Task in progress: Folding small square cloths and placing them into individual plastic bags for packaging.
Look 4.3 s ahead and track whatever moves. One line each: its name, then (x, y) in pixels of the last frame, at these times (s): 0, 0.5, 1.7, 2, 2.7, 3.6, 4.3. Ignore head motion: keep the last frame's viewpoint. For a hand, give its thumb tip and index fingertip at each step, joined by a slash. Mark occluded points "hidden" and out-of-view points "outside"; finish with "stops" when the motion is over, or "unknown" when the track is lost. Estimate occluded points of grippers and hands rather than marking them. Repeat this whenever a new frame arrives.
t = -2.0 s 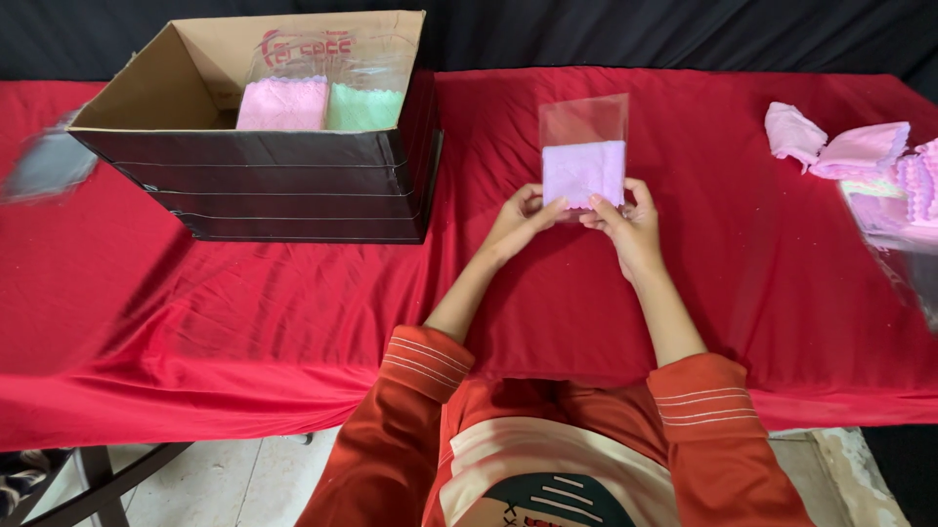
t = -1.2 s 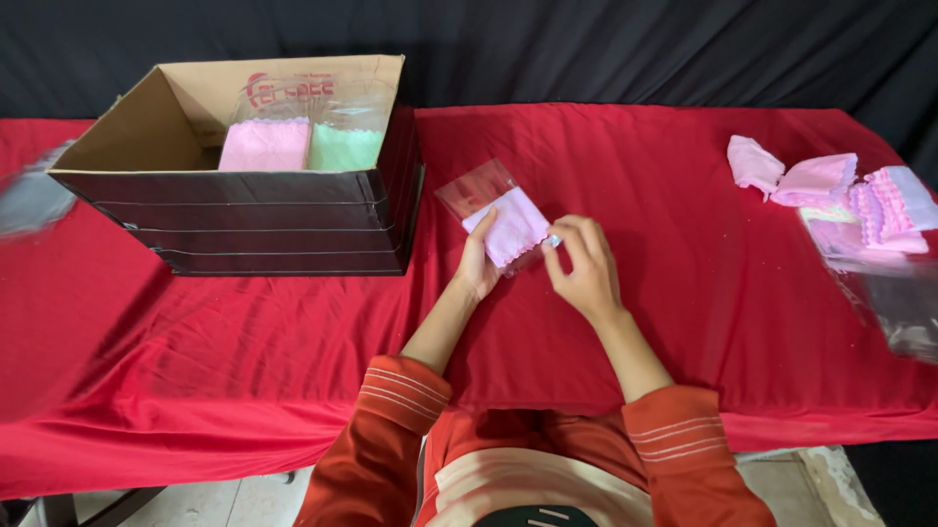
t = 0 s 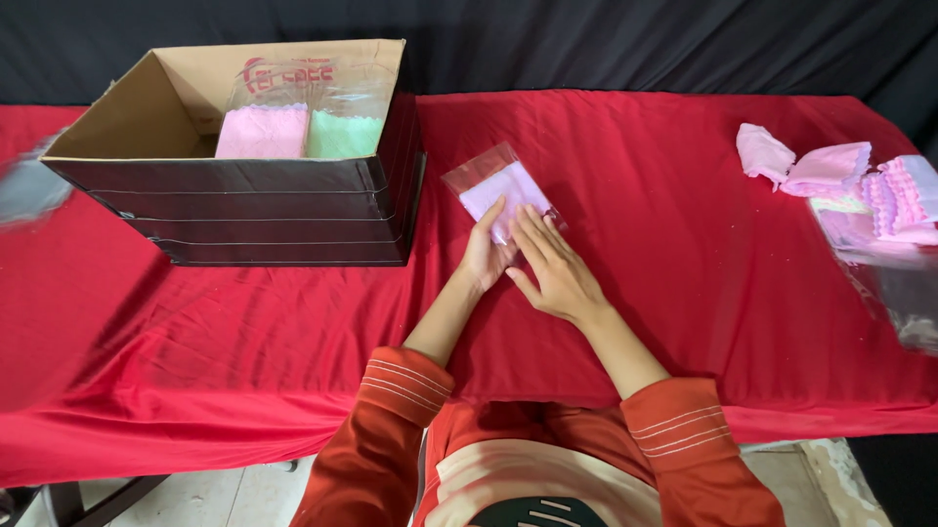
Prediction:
clear plastic bag with folded lilac cloth: (504, 198) (508, 193) (506, 211) (512, 212) (487, 199) (556, 239) (547, 231)
left hand: (498, 196)/(517, 204) (506, 203)/(526, 210) (488, 193)/(511, 203) (502, 203)/(523, 212) (482, 188)/(481, 195) (542, 229)/(533, 219) (525, 215)/(498, 198)
right hand: (507, 268)/(511, 224) (498, 274)/(511, 218) (506, 272)/(502, 231) (501, 284)/(505, 230) (531, 237)/(512, 244) (583, 214)/(586, 212) (592, 207)/(601, 197)

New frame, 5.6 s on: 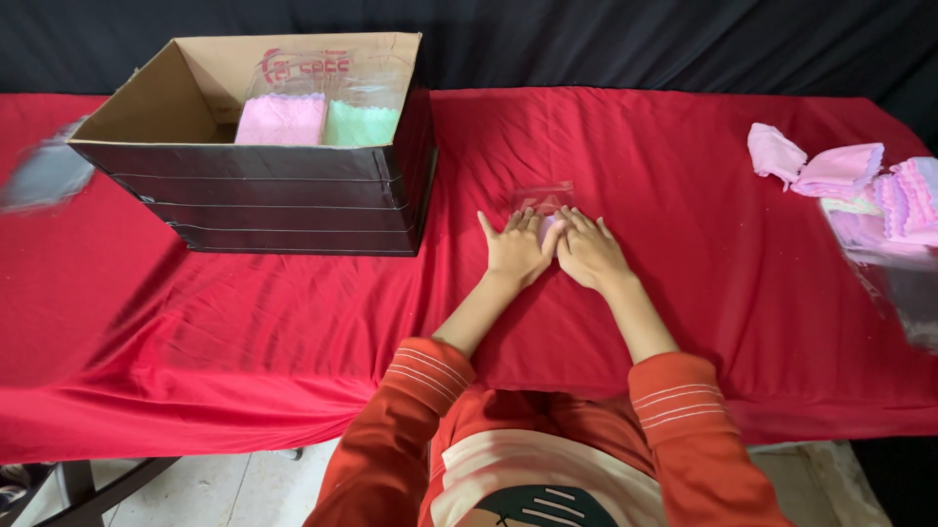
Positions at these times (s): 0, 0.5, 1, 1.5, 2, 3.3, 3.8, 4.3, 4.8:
clear plastic bag with folded lilac cloth: (547, 224) (547, 227) (547, 228) (546, 233) (544, 228) (567, 222) (565, 228) stops
left hand: (558, 227)/(540, 214) (547, 221)/(538, 221) (541, 218)/(535, 219) (504, 195)/(516, 209) (505, 200)/(507, 212) (575, 240)/(562, 217) (583, 212)/(560, 200) (564, 202)/(553, 205) (535, 198)/(536, 205)
right hand: (560, 240)/(564, 221) (562, 226)/(559, 219) (567, 222)/(563, 222) (594, 211)/(576, 210) (571, 234)/(583, 226) (566, 240)/(581, 215) (578, 224)/(584, 216) (588, 207)/(590, 215) (601, 212)/(583, 222)

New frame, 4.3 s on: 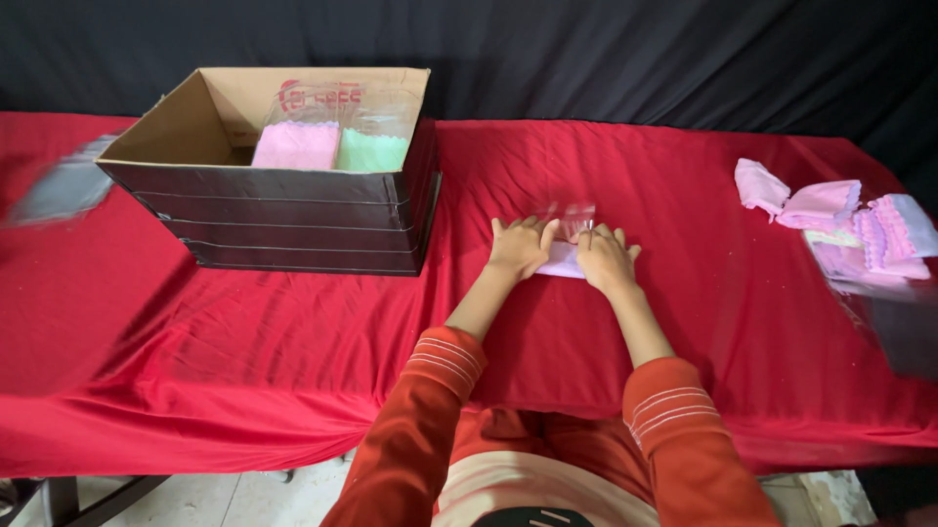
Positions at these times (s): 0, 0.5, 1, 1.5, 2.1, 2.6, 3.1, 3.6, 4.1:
clear plastic bag with folded lilac cloth: (563, 250) (559, 252) (556, 254) (563, 227) (255, 39) (307, 142) (306, 147) (304, 143) (297, 140)
left hand: (559, 223)/(550, 226) (532, 219)/(534, 225) (524, 241)/(518, 243) (545, 234)/(530, 215) (213, 53)/(185, 26) (276, 154)/(266, 149) (279, 176)/(273, 162) (279, 119)/(235, 94) (402, 43)/outside
right hand: (583, 228)/(585, 236) (596, 233)/(578, 243) (591, 247)/(598, 254) (595, 238)/(603, 235) (604, 241)/(602, 239) (604, 242)/(601, 240) (599, 240)/(588, 243) (588, 250)/(585, 249) (587, 254)/(583, 250)

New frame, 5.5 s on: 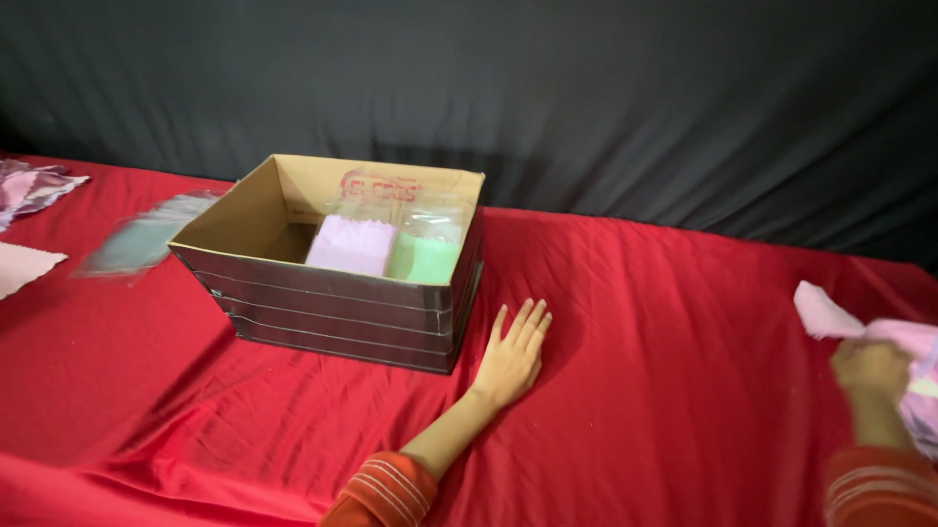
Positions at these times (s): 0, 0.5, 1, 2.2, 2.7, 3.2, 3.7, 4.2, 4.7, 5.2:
pink and lilac scalloped cloth: (901, 341) (890, 325) (874, 304) (677, 292) (657, 334) (637, 436) (637, 415) (639, 421) (639, 429) (636, 429)
left hand: (537, 352)/(546, 313) (532, 351)/(548, 318) (586, 334)/(599, 298) (676, 153)/(674, 159) (557, 312)/(558, 300) (538, 419)/(527, 403) (622, 371)/(599, 337) (587, 362)/(563, 329) (616, 385)/(595, 348) (578, 395)/(557, 355)

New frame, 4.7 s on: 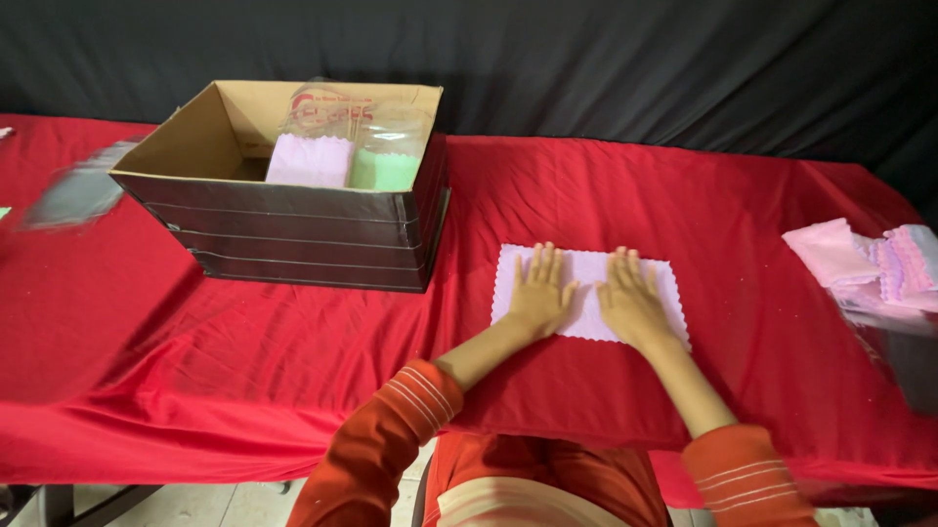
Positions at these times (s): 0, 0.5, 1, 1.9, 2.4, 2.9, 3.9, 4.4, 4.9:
left hand: (575, 282)/(557, 254) (541, 291)/(522, 261) (592, 280)/(585, 254) (511, 247)/(503, 243) (500, 233)/(489, 223) (538, 224)/(532, 224) (555, 248)/(559, 235) (571, 243)/(568, 241) (570, 262)/(557, 239)
right hand: (603, 284)/(615, 259) (633, 298)/(645, 274) (601, 282)/(607, 255) (504, 320)/(500, 304) (492, 305)/(490, 301) (539, 304)/(539, 301) (570, 328)/(572, 327) (500, 318)/(525, 287) (494, 355)/(517, 312)

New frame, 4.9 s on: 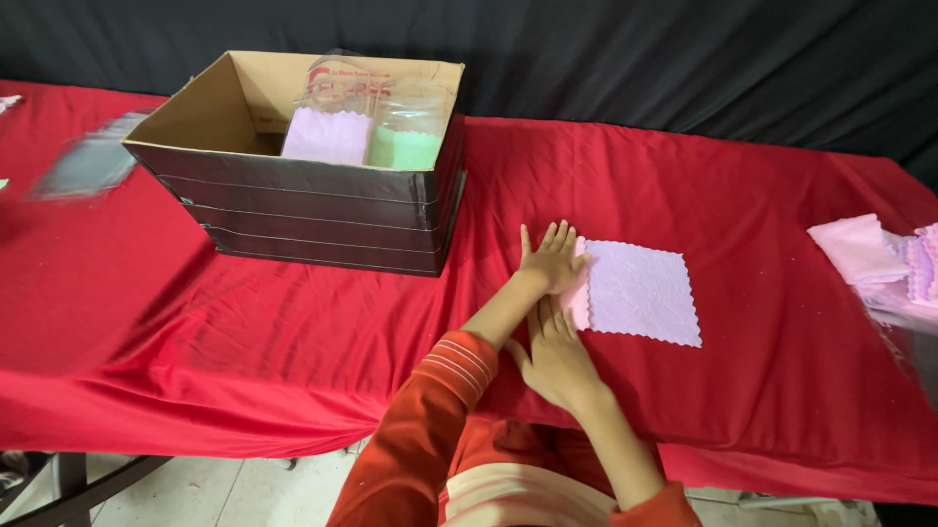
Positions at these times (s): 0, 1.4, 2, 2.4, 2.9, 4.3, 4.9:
pink and lilac scalloped cloth: (623, 290) (620, 286) (583, 270) (581, 270) (579, 285) (582, 279) (586, 278)
left hand: (588, 252)/(574, 230) (576, 267)/(587, 238) (565, 229)/(567, 225) (556, 234)/(563, 224) (571, 266)/(570, 226) (627, 248)/(621, 238) (627, 252)/(620, 238)
right hand: (509, 343)/(533, 301) (689, 316)/(697, 311) (563, 305)/(564, 297) (546, 309)/(553, 305) (575, 244)/(580, 218) (579, 286)/(592, 258) (582, 331)/(612, 307)

